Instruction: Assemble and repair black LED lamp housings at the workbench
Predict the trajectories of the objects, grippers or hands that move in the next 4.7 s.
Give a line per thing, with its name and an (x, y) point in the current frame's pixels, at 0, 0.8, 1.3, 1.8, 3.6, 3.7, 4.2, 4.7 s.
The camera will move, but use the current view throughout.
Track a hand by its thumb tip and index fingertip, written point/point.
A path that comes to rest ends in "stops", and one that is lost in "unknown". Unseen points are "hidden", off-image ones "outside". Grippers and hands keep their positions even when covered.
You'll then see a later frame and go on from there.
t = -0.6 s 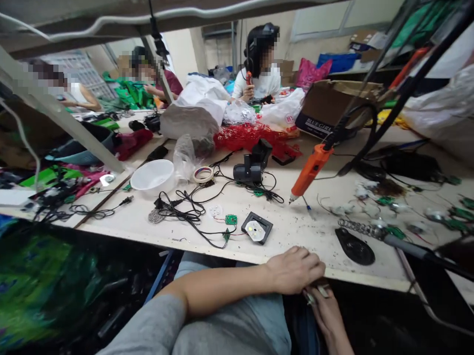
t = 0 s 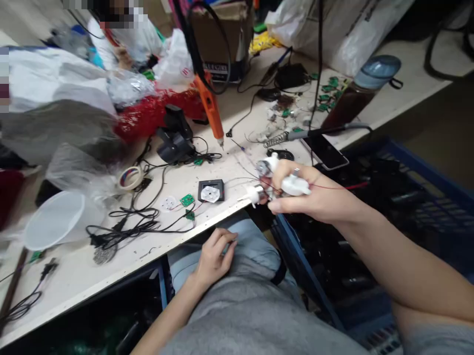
grey and black soldering iron: (307, 133) (307, 133) (307, 133) (307, 133) (268, 215) (254, 222) (244, 220) (240, 217)
bunch of small white motors with wires: (276, 182) (199, 164) (196, 165) (195, 184) (194, 171) stops
left hand: (234, 242)/(240, 238) (174, 228)/(181, 225) (172, 191)/(173, 193) (163, 181)/(174, 184) (203, 207)/(206, 209) stops
right hand: (269, 208)/(282, 193) (196, 164)/(190, 162) (167, 161)/(171, 157) (179, 202)/(181, 194) (249, 213)/(251, 208) (234, 218)/(233, 214) (225, 215)/(226, 213) (220, 212)/(221, 210)

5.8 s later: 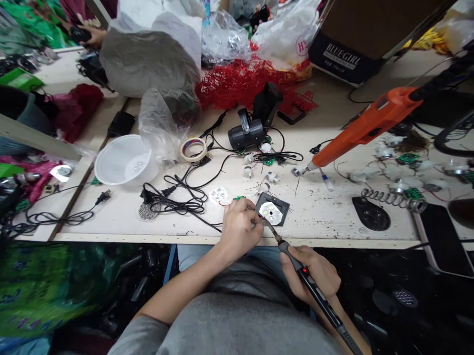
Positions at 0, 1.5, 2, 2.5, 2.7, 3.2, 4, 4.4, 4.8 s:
grey and black soldering iron: (302, 270) (315, 283) (310, 285) (307, 284) (303, 281) (298, 275) (304, 285) (303, 272) (289, 235)
left hand: (257, 220)/(259, 226) (260, 220)/(261, 224) (258, 219)/(259, 223) (260, 218)/(260, 223) (260, 219)/(260, 224) (260, 219)/(260, 223) (259, 219)/(259, 224) (260, 221)/(261, 226) (226, 201)/(227, 203)
right hand: (285, 250)/(288, 253) (297, 261)/(299, 261) (293, 261)/(297, 265) (291, 259)/(294, 263) (289, 257)/(293, 262) (284, 253)/(290, 257) (290, 262)/(293, 264) (289, 252)/(290, 244) (270, 224)/(274, 214)

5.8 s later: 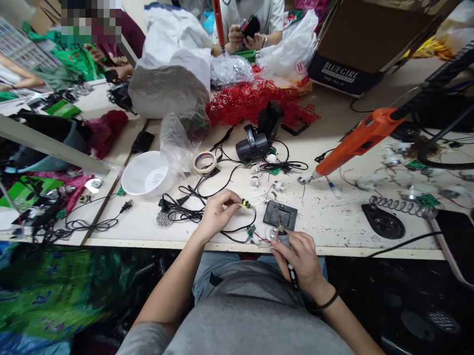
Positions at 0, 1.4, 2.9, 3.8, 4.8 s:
grey and black soldering iron: (289, 260) (291, 249) (331, 266) (403, 291) (417, 285)
white octagonal mounting plate: (276, 235) (254, 204) (280, 210) stops
small green circuit board: (246, 203) (268, 233) stops
left hand: (240, 203)/(240, 204) (247, 212)/(252, 200) (267, 190)/(263, 188) (263, 210)/(267, 211) (260, 214)/(263, 215)
right hand: (276, 247)/(272, 241) (278, 233)/(274, 230) (311, 254)/(313, 233) (377, 259)/(381, 245) (398, 251)/(396, 241)

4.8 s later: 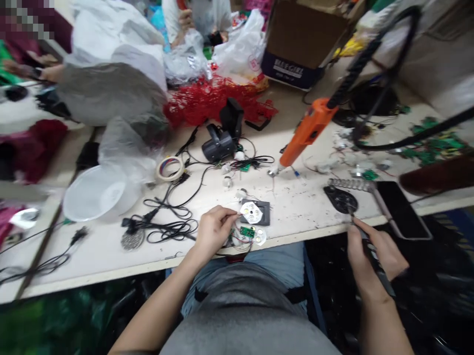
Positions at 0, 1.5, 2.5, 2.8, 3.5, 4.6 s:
grey and black soldering iron: (370, 251) (258, 252) (268, 273) (272, 275) (267, 269) (270, 273)
right hand: (353, 225)/(350, 217) (252, 232)/(248, 225) (264, 256)/(255, 246) stops

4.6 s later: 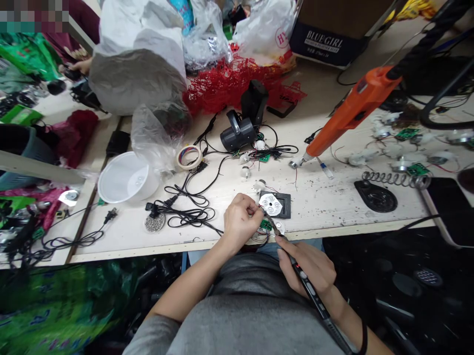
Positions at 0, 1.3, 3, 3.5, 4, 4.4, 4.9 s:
grey and black soldering iron: (297, 266) (301, 271) (471, 193) (457, 198) stops
white octagonal mounting plate: (270, 204) (270, 204) (271, 206) (251, 189) (244, 192) (267, 199) (276, 203)
small white geared motor: hidden hidden hidden hidden hidden (282, 218) (314, 215)
left hand: (257, 210)/(257, 214) (257, 210)/(258, 214) (277, 218)/(272, 197) (263, 194)/(257, 187) (243, 195)/(248, 183) (267, 199)/(267, 192) (274, 201)/(278, 196)
right hand: (282, 246)/(274, 237) (285, 251)/(277, 240) (448, 186)/(457, 190) (275, 243)/(268, 241) (230, 221)/(227, 216) (277, 222)/(272, 210) (299, 217)/(301, 204)

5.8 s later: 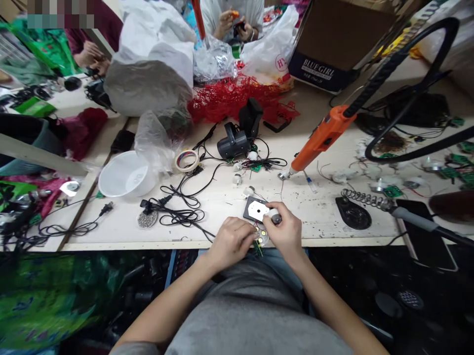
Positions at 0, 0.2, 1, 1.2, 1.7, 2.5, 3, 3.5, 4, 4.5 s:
orange electric screwdriver: (321, 139) (321, 139) (321, 139) (321, 139) (321, 139) (321, 139) (319, 137) (353, 159) (427, 206) (445, 262)
small white geared motor: (275, 216) (273, 216) (280, 215) (268, 213) (257, 210) (257, 208) (258, 209) (258, 209) hidden hidden
left hand: (254, 233)/(256, 233) (253, 219)/(258, 211) (258, 220)/(260, 210) (258, 219)/(259, 207) (256, 220)/(257, 203) (149, 217)/(146, 220) (141, 216)/(142, 215) (160, 200)/(159, 205) (295, 215)/(284, 211) (299, 228)/(290, 224)
right hand: (269, 216)/(265, 208) (269, 215)/(263, 206) (273, 216)/(275, 207) (268, 218)/(266, 207) (260, 211)/(258, 213) (254, 210)/(258, 212) (298, 150)/(323, 131) unknown

